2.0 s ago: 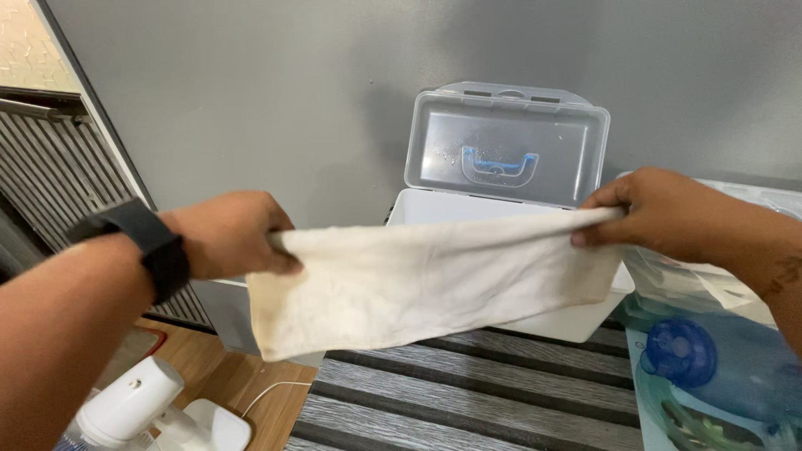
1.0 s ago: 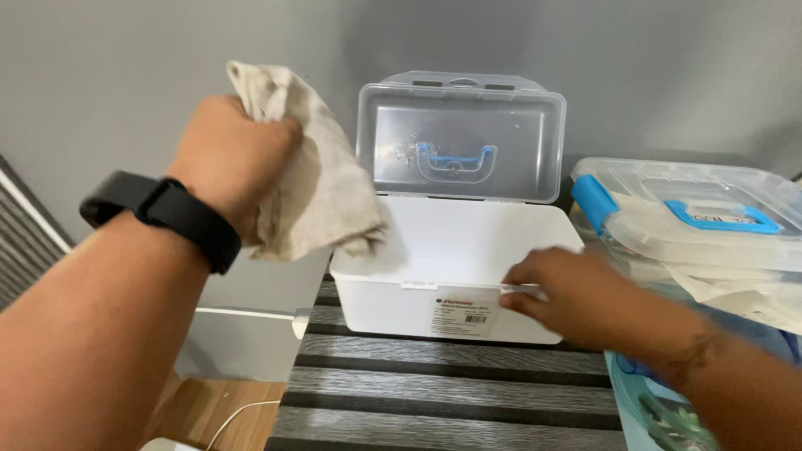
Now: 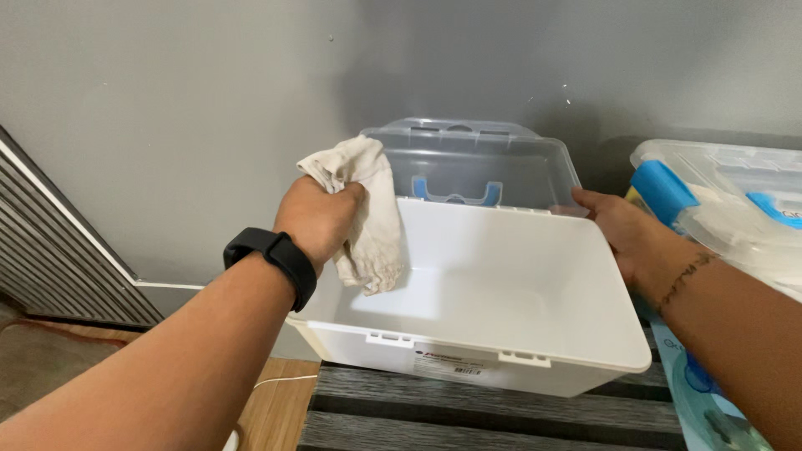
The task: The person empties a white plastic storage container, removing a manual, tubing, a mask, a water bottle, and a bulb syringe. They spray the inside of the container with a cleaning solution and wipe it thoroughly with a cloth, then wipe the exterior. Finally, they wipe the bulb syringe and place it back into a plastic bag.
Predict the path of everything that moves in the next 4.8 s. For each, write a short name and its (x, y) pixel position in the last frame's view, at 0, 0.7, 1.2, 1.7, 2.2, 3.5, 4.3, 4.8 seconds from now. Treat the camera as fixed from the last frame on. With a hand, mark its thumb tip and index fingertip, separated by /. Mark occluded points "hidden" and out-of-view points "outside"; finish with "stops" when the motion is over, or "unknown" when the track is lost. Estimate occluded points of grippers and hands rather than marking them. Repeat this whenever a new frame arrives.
off-white cleaning cloth: (367, 213) (353, 227) (418, 146) (427, 152) (377, 160) (481, 221) (428, 167) (451, 166)
white plastic storage container with clear hinged lid and blue handle: (464, 276) (478, 305) (478, 308) (474, 306) (460, 306) (472, 324) stops
left hand: (358, 187)/(361, 190) (339, 190)/(319, 184) (477, 176)/(473, 143) (450, 222)/(462, 171) (394, 228)/(393, 205) (493, 255)/(473, 246) (455, 231)/(445, 210) (463, 211)/(469, 183)
right hand: (572, 184)/(539, 213) (637, 189)/(597, 200) (651, 200)/(600, 204) (658, 191)/(607, 206) (660, 199)/(605, 210) (666, 209)/(616, 223) (659, 209)/(613, 219) (666, 212)/(620, 221)

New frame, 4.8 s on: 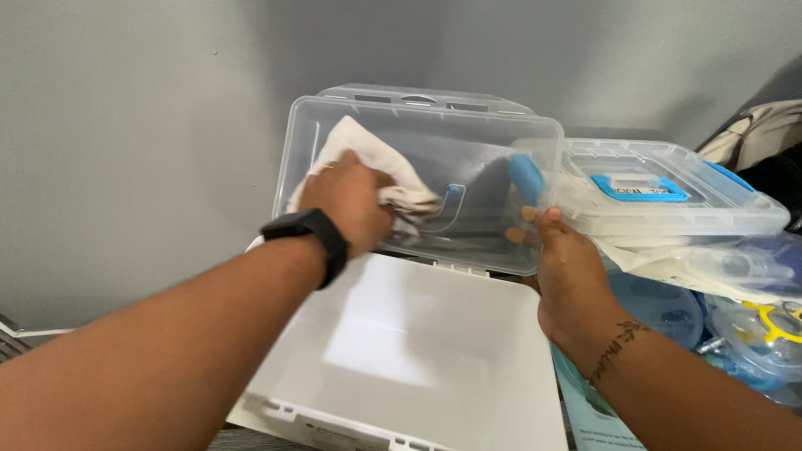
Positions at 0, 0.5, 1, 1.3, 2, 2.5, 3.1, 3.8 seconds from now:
off-white cleaning cloth: (373, 173) (466, 149) (463, 166) (446, 171) (296, 160) (458, 223) (339, 235) (478, 274)
white plastic storage container with clear hinged lid and blue handle: (407, 313) (419, 318) (417, 326) (417, 322) (397, 311) (413, 339) (402, 327) (354, 322)
left hand: (388, 214)/(392, 188) (493, 187)/(496, 182) (484, 221)/(492, 195) (465, 233)/(459, 223) (351, 223)/(321, 194) (512, 290)/(513, 257) (334, 253)/(318, 235) (505, 315)/(508, 313)
right hand: (550, 204)/(520, 214) (551, 207)/(520, 214) (557, 207)/(523, 214) (556, 207)/(524, 212) (552, 204)/(521, 211) (555, 208)/(525, 213) (514, 239)/(508, 248) (477, 249)/(465, 266)

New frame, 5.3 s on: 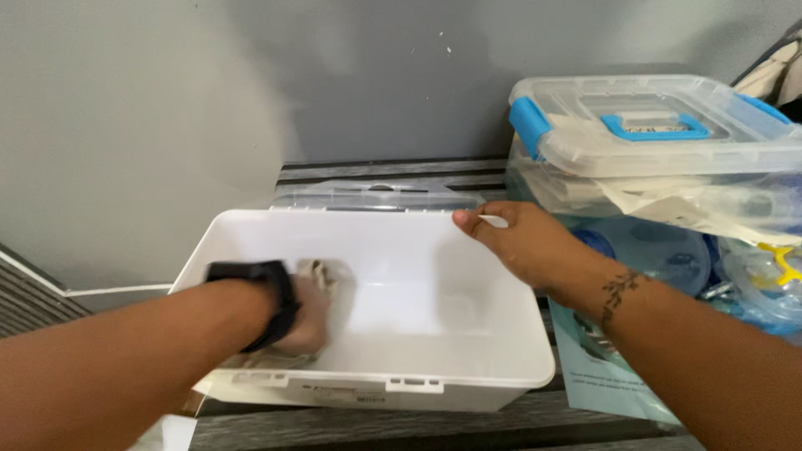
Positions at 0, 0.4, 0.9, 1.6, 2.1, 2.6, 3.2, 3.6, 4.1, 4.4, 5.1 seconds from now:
off-white cleaning cloth: (316, 294) (488, 333) (288, 351) (329, 303) (386, 352) (393, 242) (491, 296) (300, 289) (488, 313) (399, 307) (467, 293)
white plastic storage container with clear hinged lid and blue handle: (376, 301) (348, 281) (382, 304) (383, 303) (388, 301) (388, 319) (344, 295) (370, 298) (343, 287) (389, 336) (345, 258)
left hand: (330, 358)/(324, 352) (466, 380)/(453, 366) (359, 377)/(333, 356) (312, 309)/(301, 295) (402, 354)/(359, 356) (401, 212)/(401, 224) (481, 273)/(479, 264) (327, 272)/(323, 254) (437, 313)/(445, 299) (367, 326)/(402, 291) (433, 296)/(437, 284)
right hand: (447, 216)/(476, 224) (452, 216)/(473, 227) (453, 218)/(477, 225) (451, 219)/(477, 228) (458, 214)/(483, 221) (471, 206)/(476, 226) (477, 189)/(479, 247) (458, 214)/(477, 226) (458, 216)/(480, 226) (457, 217)/(481, 229) (470, 214)/(482, 224)

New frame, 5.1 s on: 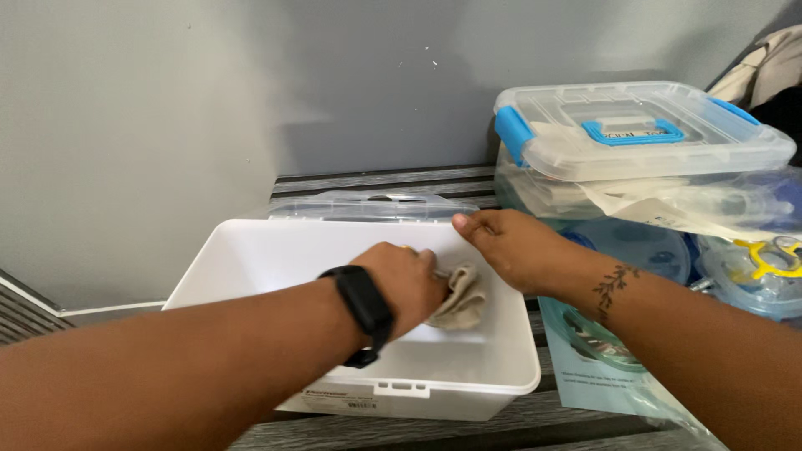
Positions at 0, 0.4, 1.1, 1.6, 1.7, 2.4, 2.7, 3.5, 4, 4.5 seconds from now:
off-white cleaning cloth: (457, 298) (334, 307) (296, 338) (420, 381) (502, 367) (400, 357) (460, 340) (490, 344) (509, 360) (288, 344)
white plastic storage container with clear hinged lid and blue handle: (338, 269) (375, 313) (375, 310) (334, 297) (335, 302) (330, 275) (327, 276) (342, 256) (337, 301) (326, 278)
left hand: (424, 302)/(428, 291) (315, 311)/(304, 310) (245, 336)/(253, 325) (474, 378)/(441, 372) (483, 371)/(454, 365) (415, 348)/(409, 338) (450, 371)/(461, 339) (487, 334)/(485, 334) (487, 418)/(481, 378) (251, 401)/(294, 360)
right hand: (457, 223)/(469, 232) (450, 227)/(473, 237) (445, 227)/(468, 240) (444, 220)/(469, 230) (442, 224)/(469, 228) (442, 224)/(464, 235) (442, 223)/(466, 235) (451, 228)/(463, 243) (446, 227)/(461, 228) (411, 219)/(425, 236)

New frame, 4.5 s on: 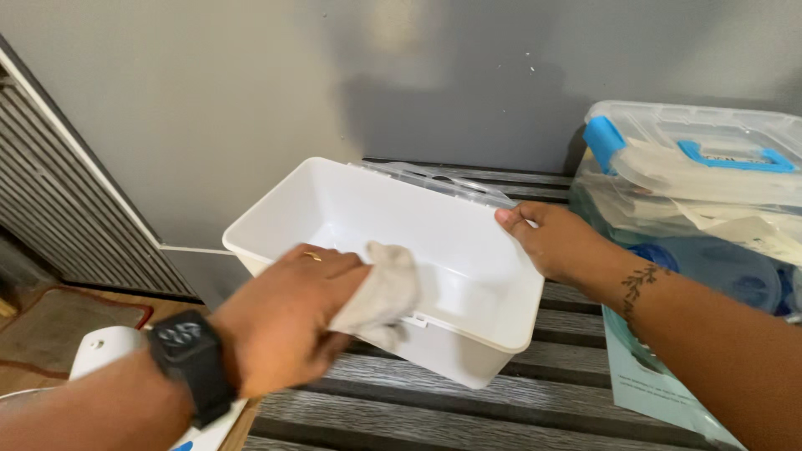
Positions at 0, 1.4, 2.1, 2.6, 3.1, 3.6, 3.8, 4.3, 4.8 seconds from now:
off-white cleaning cloth: (380, 294) (250, 224) (201, 168) (297, 137) (464, 145) (445, 174) (420, 173) (467, 181) (481, 180)
white plastic storage container with clear hinged lid and blue handle: (407, 257) (438, 261) (437, 265) (453, 259) (455, 257) (437, 272) (434, 277) (441, 280) (431, 267)
left hand: (344, 334)/(384, 308) (225, 197)/(255, 200) (194, 139)/(201, 140) (309, 115)/(289, 90) (477, 160)/(451, 189) (454, 171)/(425, 193) (428, 173)/(394, 186) (481, 189)/(441, 206) (482, 186)/(450, 191)
right hand: (494, 215)/(502, 236) (689, 124)/(579, 153) (497, 236)/(496, 191) (521, 209)/(532, 188) (510, 224)/(521, 185) (496, 232)/(548, 193) (485, 230)/(542, 192) (479, 233)/(536, 194) (487, 231)/(539, 195)

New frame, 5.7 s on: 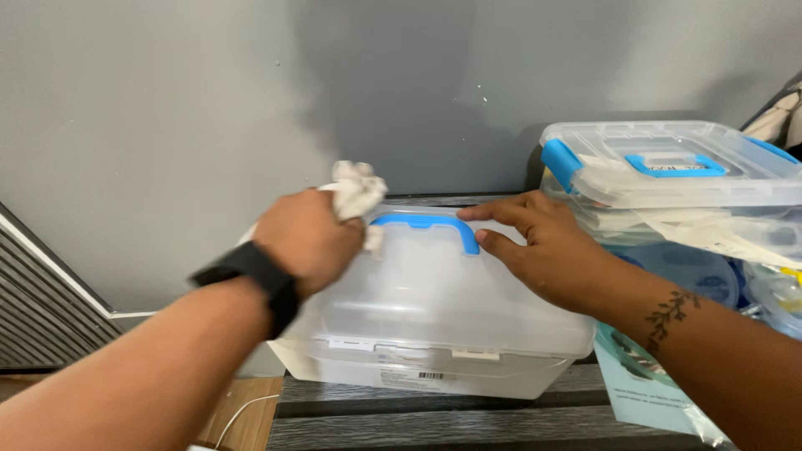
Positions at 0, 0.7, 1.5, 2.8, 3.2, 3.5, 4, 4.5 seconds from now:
off-white cleaning cloth: (351, 200) (363, 204) (326, 212) (317, 232) (355, 240) (250, 238) (240, 227) (397, 224)
white plastic storage container with clear hinged lid and blue handle: (426, 301) (424, 302) (419, 297) (419, 297) (438, 298) (412, 266) (414, 282) (430, 291)
left hand: (353, 225)/(344, 225) (381, 241)/(372, 227) (334, 224)/(329, 219) (335, 227)/(324, 218) (367, 247)/(339, 231) (250, 191)/(274, 216) (234, 193)/(251, 191) (399, 256)/(414, 223)
right hand: (477, 239)/(464, 224) (493, 233)/(494, 220) (440, 391)/(467, 246) (487, 298)/(513, 212) (531, 235)/(508, 264) (523, 237)/(505, 237) (510, 331)/(535, 230) (501, 348)/(503, 240)

